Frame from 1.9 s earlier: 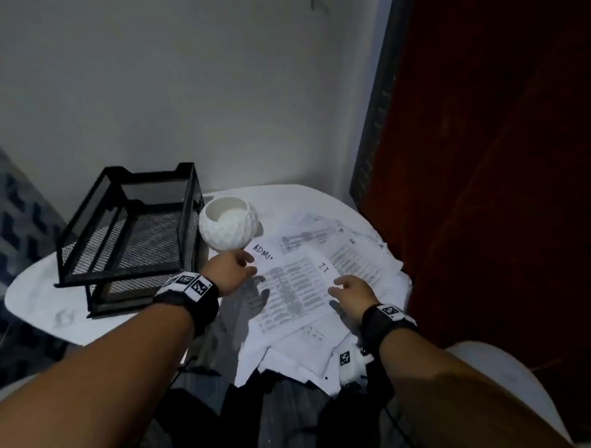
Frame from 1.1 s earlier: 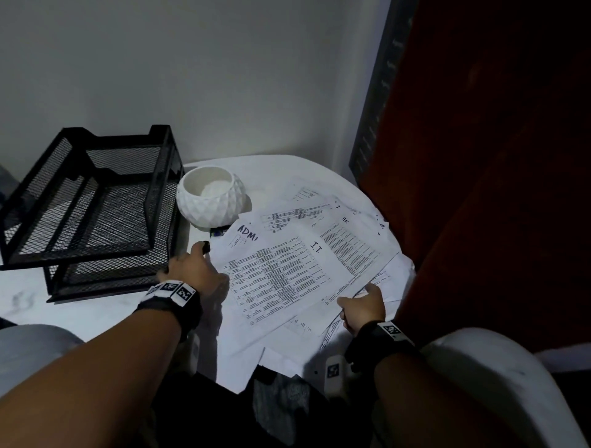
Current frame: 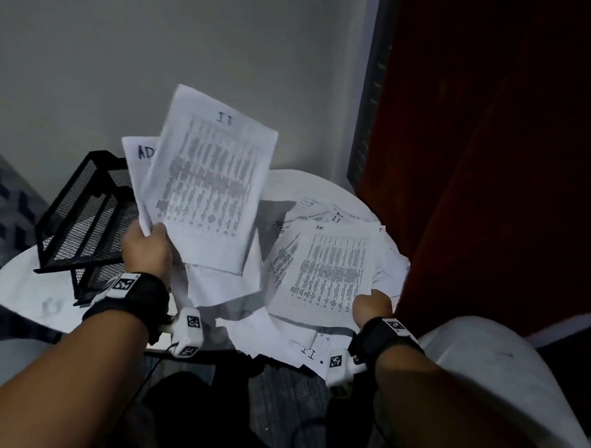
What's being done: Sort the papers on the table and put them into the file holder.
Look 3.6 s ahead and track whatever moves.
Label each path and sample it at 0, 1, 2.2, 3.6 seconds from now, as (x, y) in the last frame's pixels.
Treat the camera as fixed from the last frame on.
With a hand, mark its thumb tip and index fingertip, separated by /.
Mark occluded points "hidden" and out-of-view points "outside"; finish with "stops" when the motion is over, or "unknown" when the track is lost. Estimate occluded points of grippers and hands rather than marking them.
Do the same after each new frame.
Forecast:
stack of printed papers (IT, ADMIN, HR): (205, 180) (301, 267) (276, 275) (297, 250)
left hand: (160, 229)/(166, 232) (253, 268)/(249, 259) (243, 281)/(236, 282) (246, 220)/(250, 206)
right hand: (365, 302)/(360, 300) (361, 303)/(359, 298) (312, 299)/(325, 283) (339, 250)/(339, 225)

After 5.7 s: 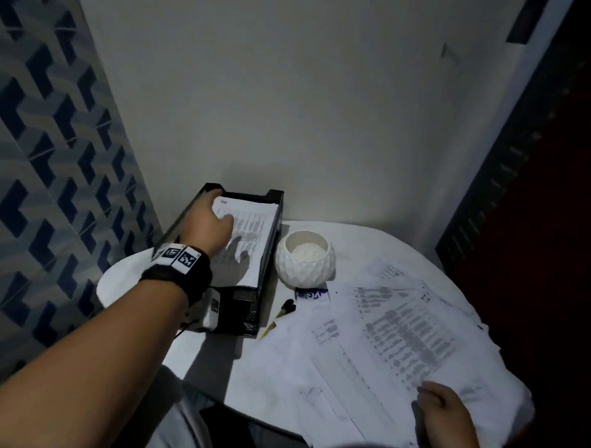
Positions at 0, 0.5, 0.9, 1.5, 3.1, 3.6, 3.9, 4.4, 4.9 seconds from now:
stack of printed papers (IT, HR, task list): (406, 342) (406, 342) (414, 342) (411, 363) (396, 376) (362, 373) (324, 333) (305, 332) (303, 331)
printed sheet labelled HR: hidden hidden hidden hidden hidden hidden (404, 350) (393, 346) (386, 340)

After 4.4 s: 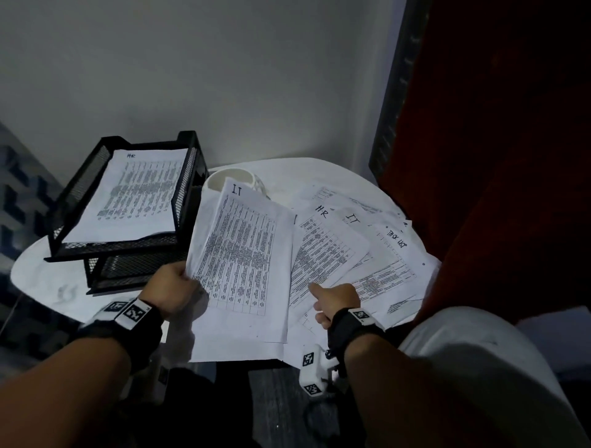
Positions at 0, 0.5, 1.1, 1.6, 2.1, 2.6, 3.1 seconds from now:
stack of printed papers (IT, HR, task list): (240, 263) (237, 262) (229, 256) (240, 267) (250, 280) (286, 261) (307, 213)
printed sheet labelled HR: (323, 254) (318, 252) (314, 253) (351, 215) (293, 286) (296, 260) (306, 223)
left hand: (194, 286)/(196, 288) (188, 285)/(192, 286) (181, 283)/(187, 279) (201, 289)/(206, 279) (225, 274)/(229, 284) (237, 276)/(241, 272) (244, 230)/(248, 200)
right hand: (311, 284)/(318, 303) (301, 292)/(327, 288) (310, 297)/(312, 303) (386, 246)/(391, 232) (337, 313)/(328, 300) (314, 280)/(321, 268) (340, 244)/(345, 226)

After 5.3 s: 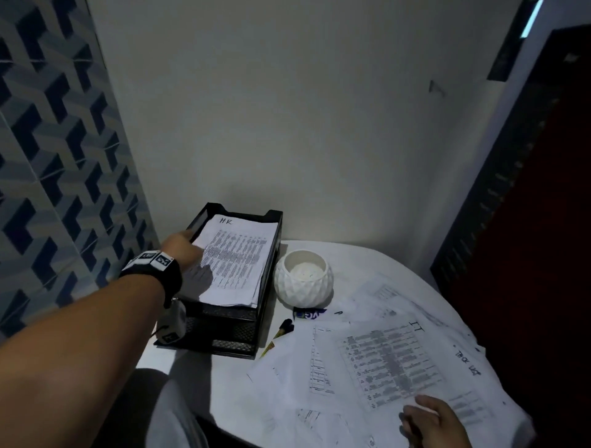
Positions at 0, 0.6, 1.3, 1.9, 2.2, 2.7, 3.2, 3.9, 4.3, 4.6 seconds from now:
stack of printed papers (IT, HR, task list): (233, 260) (220, 259) stops
printed sheet labelled HR: (233, 260) (220, 259) stops
stack of printed papers (IT, task list): (390, 365) (390, 365) (390, 365) (360, 350) (356, 343) (380, 367) (392, 379) (405, 416) (402, 413) (399, 413)
left hand: (199, 247)/(194, 234) (317, 329)/(324, 316) (354, 344)/(338, 314) (313, 346)/(306, 348) (303, 354)/(307, 355) (331, 394)/(342, 397) (336, 382)/(342, 375) (349, 344)/(334, 320) (344, 336)/(340, 339) (336, 343)/(329, 321)
right hand: (408, 412)/(409, 403) (418, 436)/(412, 421) (430, 412)/(455, 421) (450, 437)/(449, 425) outside/(456, 445) (424, 397)/(439, 431) (454, 430)/(447, 433) (448, 446)/outside (442, 445)/outside outside

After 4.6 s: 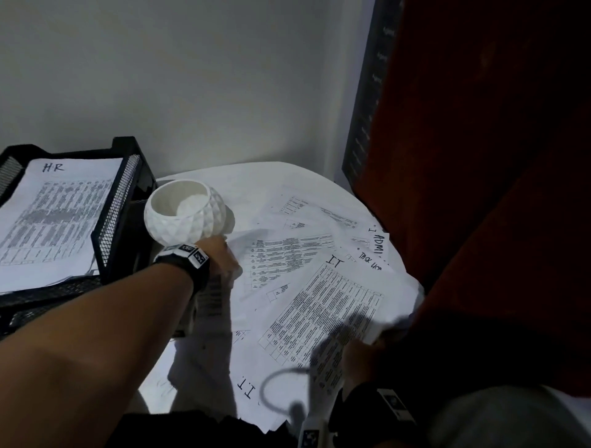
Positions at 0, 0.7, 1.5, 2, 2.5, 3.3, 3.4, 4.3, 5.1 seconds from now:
stack of printed papers (IT, task list): (319, 316) (319, 320) (285, 355) (290, 340) (285, 349) (289, 328) (289, 321) (275, 289) (287, 285)
left hand: (232, 278)/(225, 256) (192, 285)/(184, 284) (187, 307)/(189, 334) unknown
right hand: (345, 339)/(362, 332) (359, 343)/(360, 337) (338, 360)/(329, 356) (338, 348)/(336, 342) (335, 348)/(331, 344) (336, 339)/(327, 319) (330, 332)/(334, 313) (341, 294)/(342, 273) (334, 307)/(351, 273)

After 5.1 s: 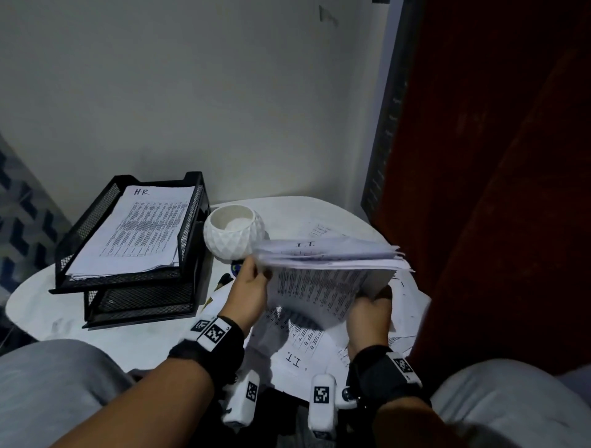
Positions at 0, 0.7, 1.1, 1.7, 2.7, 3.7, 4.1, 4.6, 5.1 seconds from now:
stack of printed papers (IT, task list): (319, 282) (268, 220) (112, 196) (152, 222) (144, 226) stops
printed papers labelled I.T.: (300, 342) (300, 342) (300, 342) (300, 342) (307, 305) (273, 294) (278, 287) (268, 279) (273, 280)
printed sheet labelled ADMIN: (355, 265) (355, 265) (355, 265) (355, 265) (355, 265) (355, 265) (353, 275) stops
left hand: (266, 271)/(276, 254) (218, 226)/(225, 223) (63, 210)/(59, 211) (124, 203)/(108, 188) (275, 315)/(260, 290) (232, 302)/(235, 297) (234, 298)/(240, 295) (227, 290)/(230, 290) (231, 289)/(233, 288)
right hand: (356, 299)/(369, 275) (340, 297)/(344, 284) (340, 336)/(341, 329) (347, 334)/(350, 327) (329, 324)/(340, 319) (378, 311)/(398, 305) (378, 318)/(407, 309) (388, 313)/(392, 316) (387, 315)/(390, 318)

